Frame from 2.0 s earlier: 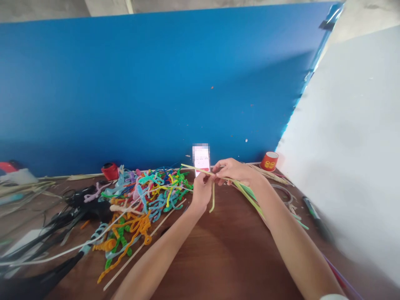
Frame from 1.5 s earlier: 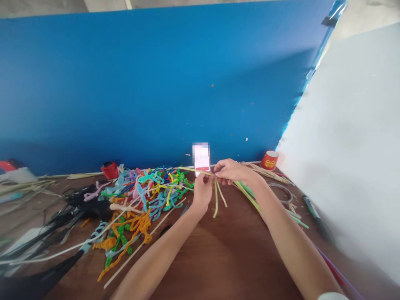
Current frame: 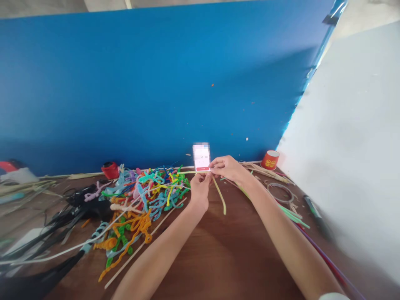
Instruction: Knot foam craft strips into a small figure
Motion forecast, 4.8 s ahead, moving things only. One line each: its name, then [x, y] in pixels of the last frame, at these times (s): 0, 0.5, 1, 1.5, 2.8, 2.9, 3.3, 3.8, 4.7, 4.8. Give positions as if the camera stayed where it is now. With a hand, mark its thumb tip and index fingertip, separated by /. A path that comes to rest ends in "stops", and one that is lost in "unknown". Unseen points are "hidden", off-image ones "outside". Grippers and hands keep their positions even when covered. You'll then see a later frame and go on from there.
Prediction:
right hand: [211, 172]/[210, 171] [211, 171]/[208, 167] [208, 175]/[206, 168] [207, 170]/[206, 169] [207, 165]/[211, 169] [208, 164]/[211, 168] [214, 169]/[217, 167] [216, 172]/[211, 173] [217, 170]/[214, 169] [216, 169]/[213, 168]

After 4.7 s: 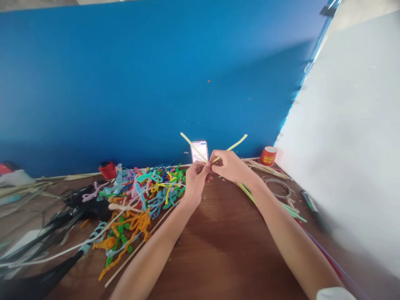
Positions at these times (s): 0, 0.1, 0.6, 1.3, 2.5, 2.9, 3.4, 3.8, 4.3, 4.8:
pair of pale yellow pipe cleaners: [209, 163] [208, 163] [206, 158] [205, 158] [204, 158] [203, 157] [203, 162] [203, 163] [204, 160] [209, 159]
left hand: [212, 161]/[209, 169] [211, 161]/[208, 169] [209, 159]/[206, 168] [205, 158]/[204, 168] [205, 159]/[202, 165] [206, 161]/[202, 167] [204, 166]/[200, 168] [204, 159]/[203, 168] [205, 160]/[207, 164] [211, 158]/[209, 168]
right hand: [215, 167]/[212, 166] [214, 166]/[210, 165] [209, 159]/[206, 155] [206, 156]/[206, 151] [205, 157]/[212, 155] [203, 158]/[208, 155] [201, 163]/[205, 161] [203, 162]/[205, 162] [203, 160]/[207, 160] [209, 158]/[201, 149]

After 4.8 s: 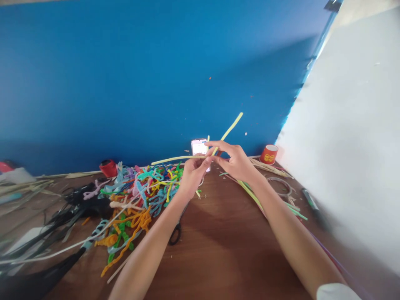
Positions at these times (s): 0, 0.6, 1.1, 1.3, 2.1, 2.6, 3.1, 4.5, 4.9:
left hand: [212, 156]/[210, 166] [215, 158]/[214, 167] [210, 155]/[208, 161] [209, 155]/[208, 161] [208, 156]/[206, 157] [209, 155]/[206, 161] [204, 156]/[204, 162] [208, 155]/[207, 161] [211, 157]/[215, 161]
right hand: [211, 156]/[202, 147] [214, 158]/[208, 152] [211, 155]/[207, 153] [209, 155]/[208, 155] [205, 155]/[204, 157] [207, 156]/[205, 157] [206, 160]/[204, 158] [206, 163]/[198, 158] [210, 157]/[206, 154]

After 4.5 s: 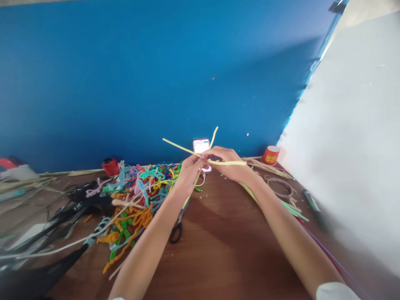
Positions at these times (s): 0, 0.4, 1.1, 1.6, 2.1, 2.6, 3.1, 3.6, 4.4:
pair of pale yellow pipe cleaners: [205, 159] [209, 153] [218, 157] [211, 162] [211, 162] [207, 163] [209, 167] [208, 165] [217, 162]
left hand: [210, 154]/[208, 160] [212, 156]/[216, 160] [230, 167]/[219, 150] [228, 168]/[216, 151] [219, 163]/[217, 156] [215, 167]/[215, 158] [218, 170]/[215, 170] [220, 166]/[214, 168] [220, 173]/[217, 172]
right hand: [207, 162]/[200, 157] [211, 156]/[207, 153] [213, 150]/[212, 151] [205, 160]/[214, 158] [208, 162]/[206, 167] [204, 168]/[205, 166] [204, 172]/[208, 171] [205, 167]/[207, 171] [205, 172]/[201, 167]

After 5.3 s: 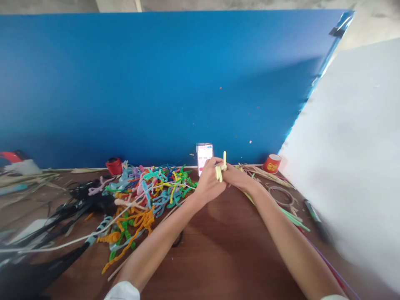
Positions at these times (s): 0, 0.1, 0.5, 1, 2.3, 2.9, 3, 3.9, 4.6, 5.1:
pair of pale yellow pipe cleaners: [221, 168] [221, 168] [212, 166] [202, 166] [203, 171] [210, 173] [212, 174] hidden [223, 165] hidden
left hand: [226, 182]/[228, 175] [226, 180]/[228, 170] [226, 169]/[221, 166] [203, 146]/[202, 164] [190, 147]/[193, 159] [204, 153]/[197, 149] [207, 153]/[200, 149] [222, 160]/[226, 155] [231, 164]/[234, 162] [226, 167]/[227, 167]
right hand: [214, 178]/[212, 172] [214, 175]/[213, 172] [215, 176]/[218, 178] [206, 172]/[210, 176] [210, 179]/[211, 182] [211, 180]/[208, 179] [213, 180]/[209, 181] [214, 178]/[211, 180] [221, 174]/[218, 181] [220, 172]/[223, 177]

